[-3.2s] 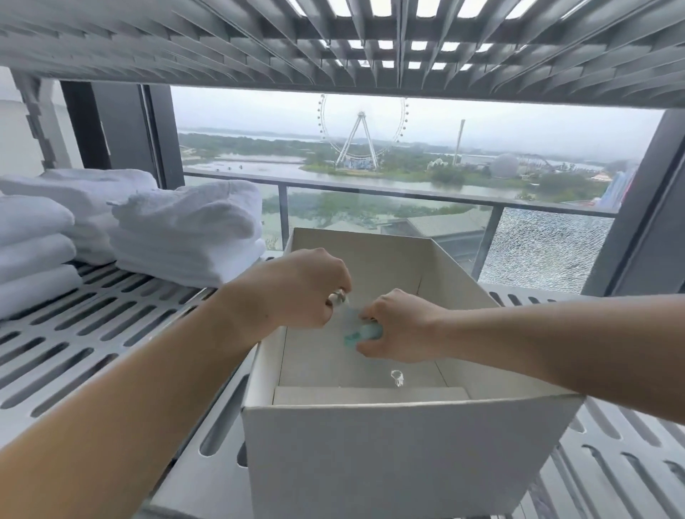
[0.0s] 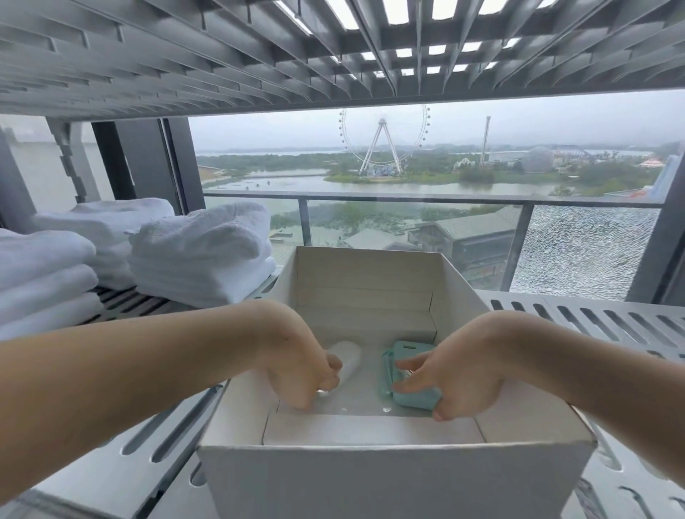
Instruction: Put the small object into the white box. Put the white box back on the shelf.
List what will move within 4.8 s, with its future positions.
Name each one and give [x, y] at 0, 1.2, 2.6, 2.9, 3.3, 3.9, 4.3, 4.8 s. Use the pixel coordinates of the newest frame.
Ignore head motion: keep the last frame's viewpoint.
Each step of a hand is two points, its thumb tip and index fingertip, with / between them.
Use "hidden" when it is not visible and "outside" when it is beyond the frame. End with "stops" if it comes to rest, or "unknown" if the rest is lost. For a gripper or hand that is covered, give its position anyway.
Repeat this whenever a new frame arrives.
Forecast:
white cardboard box: [385, 401] [385, 401] outside outside outside hidden hidden hidden
white bottle with metallic cap: [338, 366] [323, 385] hidden hidden hidden hidden hidden hidden
left hand: [309, 390]/[341, 376] [350, 365]/[373, 339] [389, 432]/[321, 445] [394, 487]/[324, 433] outside/[331, 429] outside unknown
right hand: [429, 403]/[390, 380] [409, 395]/[390, 381] [441, 496]/[451, 436] [432, 481]/[447, 446] outside/[432, 457] unknown

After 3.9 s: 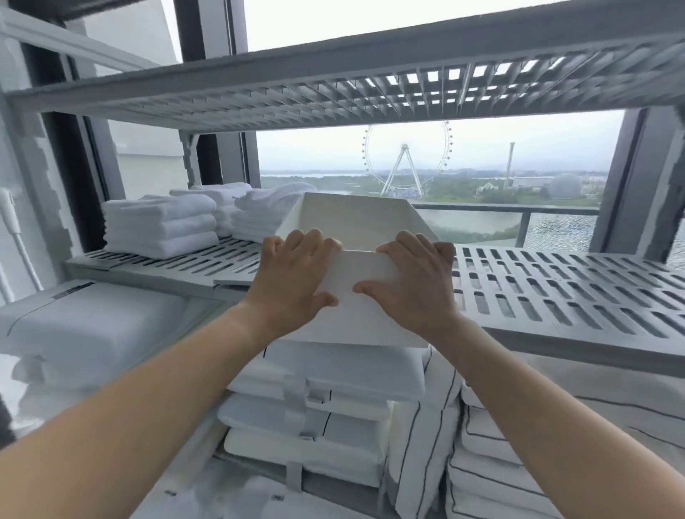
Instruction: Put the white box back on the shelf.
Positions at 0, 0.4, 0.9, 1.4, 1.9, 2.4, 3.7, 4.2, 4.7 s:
white cardboard box: [359, 270] [234, 295] hidden hidden hidden hidden hidden hidden hidden
left hand: [335, 302]/[330, 249] [203, 344]/[191, 276] unknown
right hand: [351, 287]/[377, 257] [226, 320]/[258, 275] unknown

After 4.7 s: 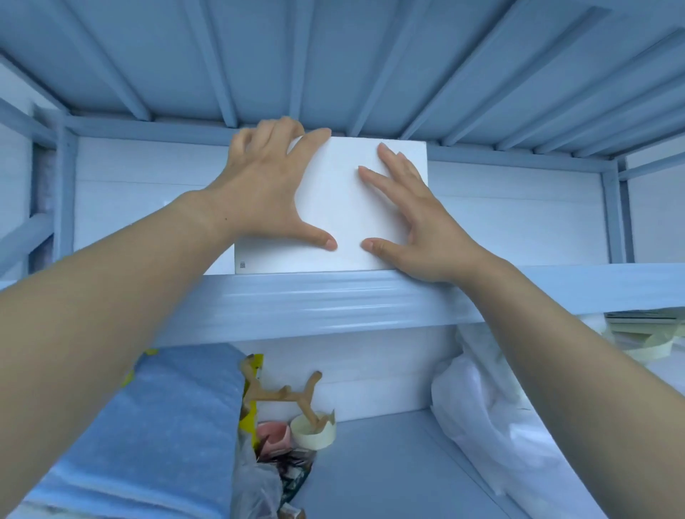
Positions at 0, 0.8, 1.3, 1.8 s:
white cardboard box: [332, 205] [149, 211] [126, 212] [119, 208]
left hand: [341, 246]/[325, 133] [150, 256]/[148, 142] [141, 254]/[125, 145] [153, 236]/[119, 131]
right hand: [364, 238]/[363, 167] [203, 261]/[180, 164] [160, 253]/[159, 148] [139, 263]/[148, 146]

